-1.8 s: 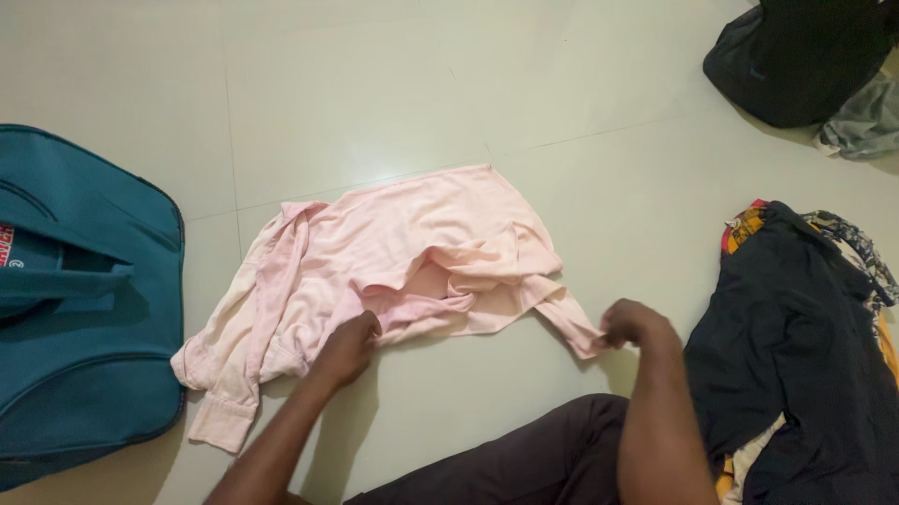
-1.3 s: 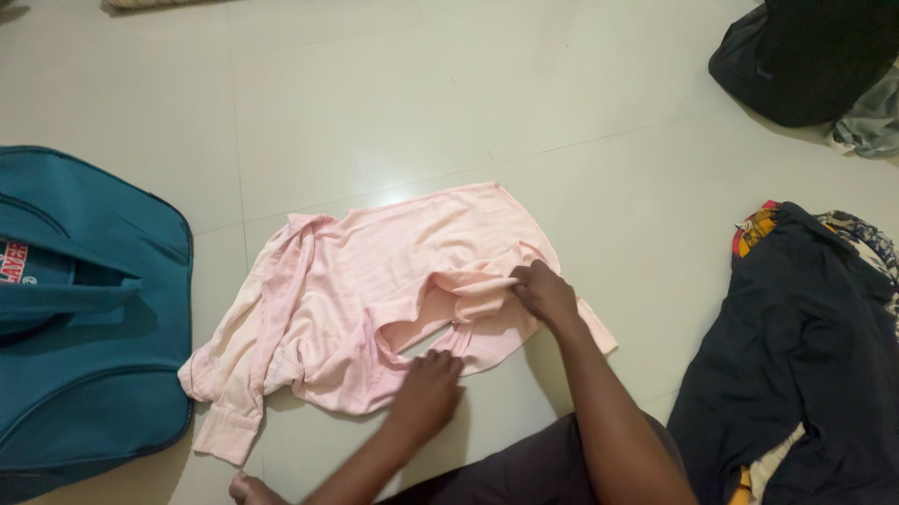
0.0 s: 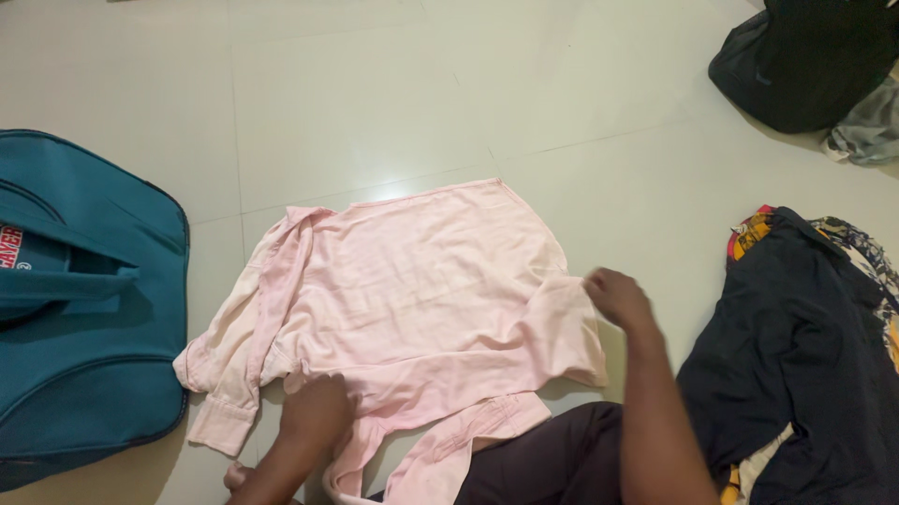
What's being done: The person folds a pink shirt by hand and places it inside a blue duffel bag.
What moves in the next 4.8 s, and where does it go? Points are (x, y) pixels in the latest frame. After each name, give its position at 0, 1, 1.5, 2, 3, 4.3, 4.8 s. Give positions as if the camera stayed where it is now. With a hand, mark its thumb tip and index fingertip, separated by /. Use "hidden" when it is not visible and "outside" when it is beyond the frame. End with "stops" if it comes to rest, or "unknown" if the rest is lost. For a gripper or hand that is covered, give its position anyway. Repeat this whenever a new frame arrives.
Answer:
pink long-sleeved shirt: (414, 295) (427, 280) (425, 277) (423, 277) (427, 301) stops
left hand: (362, 404)/(344, 401) (365, 315)/(343, 274) (353, 417)/(303, 386) (320, 394)/(321, 372) (423, 413)/(422, 384) (568, 400)/(587, 377) (567, 418)/(574, 406)
right hand: (587, 283)/(592, 283) (557, 245)/(567, 231) (593, 341)/(602, 347) (582, 325)/(582, 328) (581, 375)/(585, 366) (589, 267)/(563, 272) (598, 278)/(593, 262)

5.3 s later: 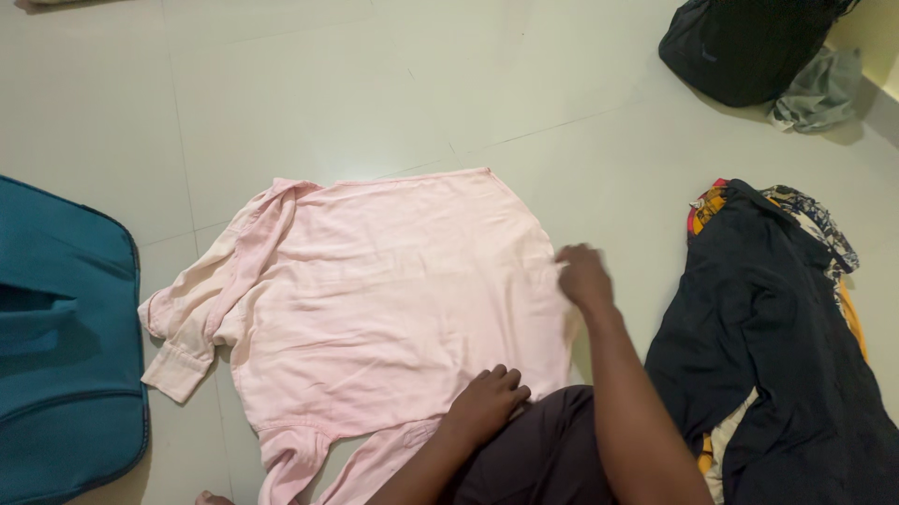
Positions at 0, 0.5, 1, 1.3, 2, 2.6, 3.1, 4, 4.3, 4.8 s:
left hand: (524, 406)/(521, 397) (332, 426)/(315, 386) (299, 436)/(281, 434) (287, 460)/(277, 457) (216, 350)/(172, 319) (209, 275)/(197, 280) (253, 314)/(228, 303) (218, 329)/(163, 320) (242, 351)/(205, 386) (308, 432)/(298, 440)
right hand: (570, 273)/(561, 266) (480, 336)/(475, 314) (421, 465)/(421, 455) (445, 440)/(442, 425) (464, 321)/(466, 313) (450, 322)/(459, 313) (491, 296)/(494, 287) (529, 300)/(538, 270) (559, 297)/(572, 297) (580, 371)/(592, 371)

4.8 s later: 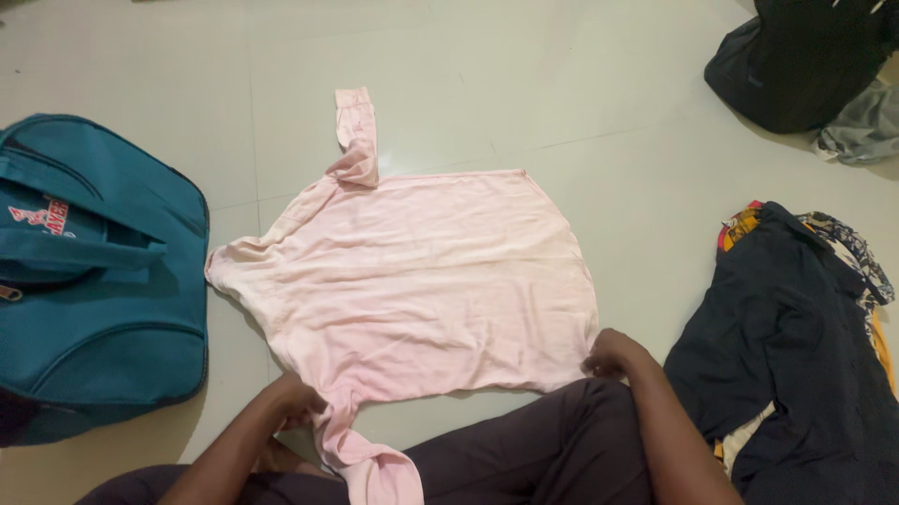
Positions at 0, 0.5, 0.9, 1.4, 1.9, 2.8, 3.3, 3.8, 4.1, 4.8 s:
pink long-sleeved shirt: (428, 285) (424, 301) (432, 294) (435, 294) (440, 301) (444, 303) (439, 302) (436, 301) (440, 295) (425, 286)
left hand: (326, 405)/(316, 412) (328, 441)/(318, 441) (331, 407)/(301, 419) (234, 298)/(193, 299) (225, 279)/(225, 284) (298, 223)/(276, 213) (233, 181)/(218, 172) (263, 355)/(226, 356) (265, 334)/(260, 346) (290, 364)/(281, 342)
right hand: (588, 370)/(599, 371) (598, 350)/(602, 342) (596, 339)/(608, 326) (408, 362)/(413, 352) (408, 352)/(415, 347) (410, 353)/(418, 350) (410, 349)/(419, 346) (409, 361)/(416, 354) (409, 368)/(413, 356) (359, 444)/(339, 415)

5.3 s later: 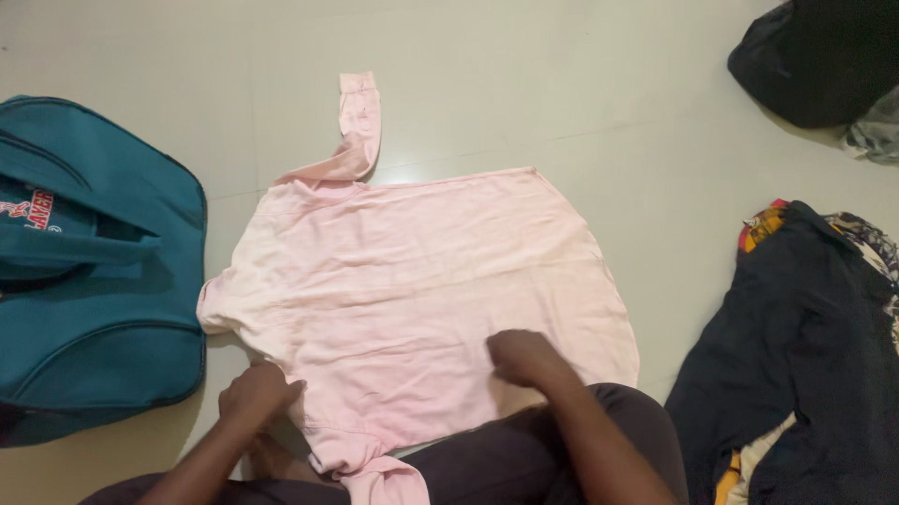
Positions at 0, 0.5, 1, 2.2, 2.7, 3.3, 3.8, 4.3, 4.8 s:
pink long-sleeved shirt: (428, 302) (441, 298) (438, 289) (421, 278) (424, 275) (421, 289) (420, 292) (428, 285) (416, 279)
left hand: (305, 387)/(281, 395) (337, 431)/(295, 391) (313, 391)/(336, 380) (317, 375)/(320, 349) (304, 366)/(304, 344) (327, 421)/(325, 391) (305, 429)/(308, 417) (292, 342)/(296, 325) (311, 342)/(296, 347)
right hand: (497, 369)/(495, 361) (419, 435)/(418, 412) (426, 382)/(418, 359) (599, 330)/(598, 325) (638, 312)/(633, 307) (630, 346)/(630, 340) (639, 366)/(635, 362) (618, 286)/(615, 284) (612, 272)/(612, 281)

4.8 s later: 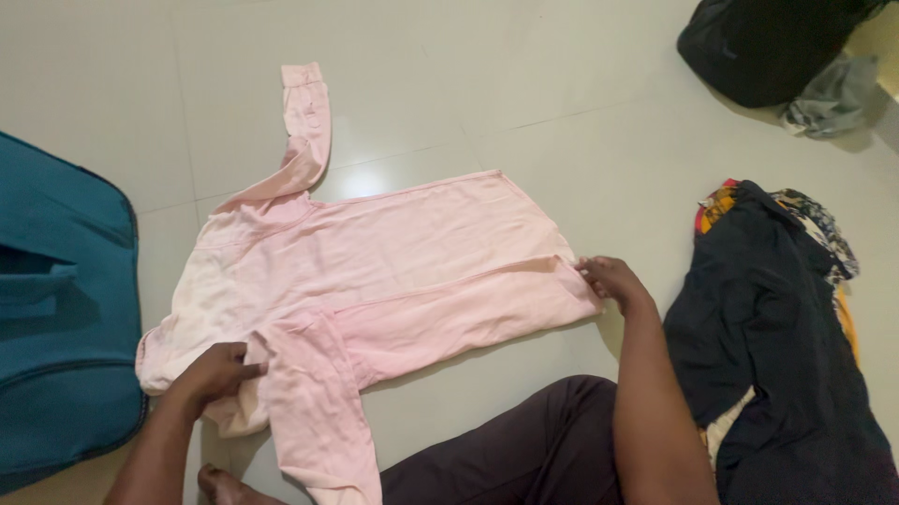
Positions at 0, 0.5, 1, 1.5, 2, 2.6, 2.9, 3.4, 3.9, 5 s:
pink long-sleeved shirt: (379, 288) (379, 286) (399, 280) (398, 282) (399, 281) (402, 278) (403, 278) (404, 286) (378, 293) (384, 282)
left hand: (268, 367)/(252, 374) (250, 376)/(240, 363) (234, 393)/(228, 388) (263, 406)/(234, 374) (215, 382)/(220, 374) (193, 360)/(186, 348) (182, 401)/(190, 397) (228, 386)/(228, 372) (242, 388)/(217, 379) (210, 381)/(214, 370)
right hand: (579, 263)/(579, 272) (585, 298)/(587, 285) (576, 305)/(579, 278) (572, 314)/(572, 288) (573, 311)/(573, 287) (578, 308)/(577, 285) (583, 305)/(584, 283) (581, 304)/(587, 275) (605, 284)/(608, 274) (601, 288)/(602, 286)

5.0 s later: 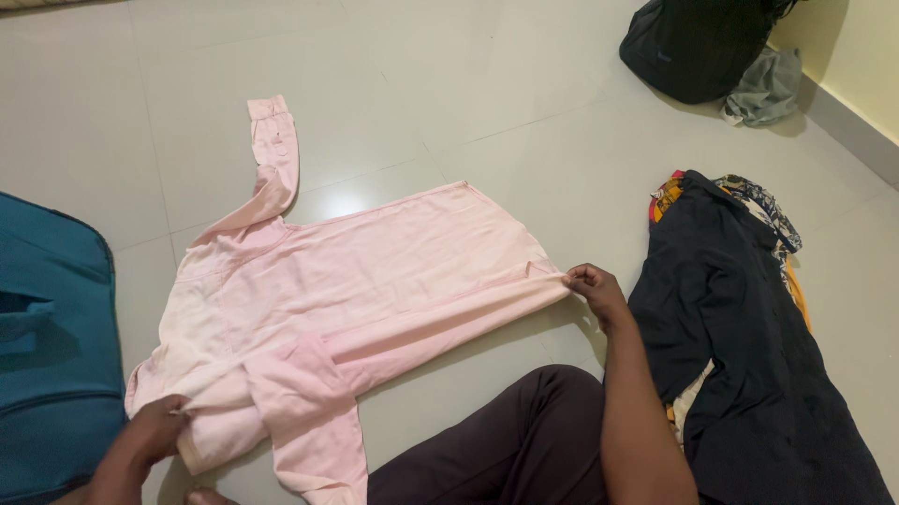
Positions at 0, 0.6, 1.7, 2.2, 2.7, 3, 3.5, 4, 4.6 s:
pink long-sleeved shirt: (358, 295) (364, 298) (370, 302) (343, 222) outside (350, 150) (367, 267) (368, 274) (368, 277)
left hand: (193, 408)/(197, 397) (209, 463)/(206, 434) (241, 408)/(250, 380) (126, 157)/(114, 156) outside (121, 245)/(126, 234) (246, 422)/(248, 410) (265, 427)/(270, 419) (269, 397)/(265, 412)
right hand: (565, 281)/(567, 279) (580, 316)/(574, 309) (567, 290)/(567, 288) (508, 115)/(518, 115) unknown

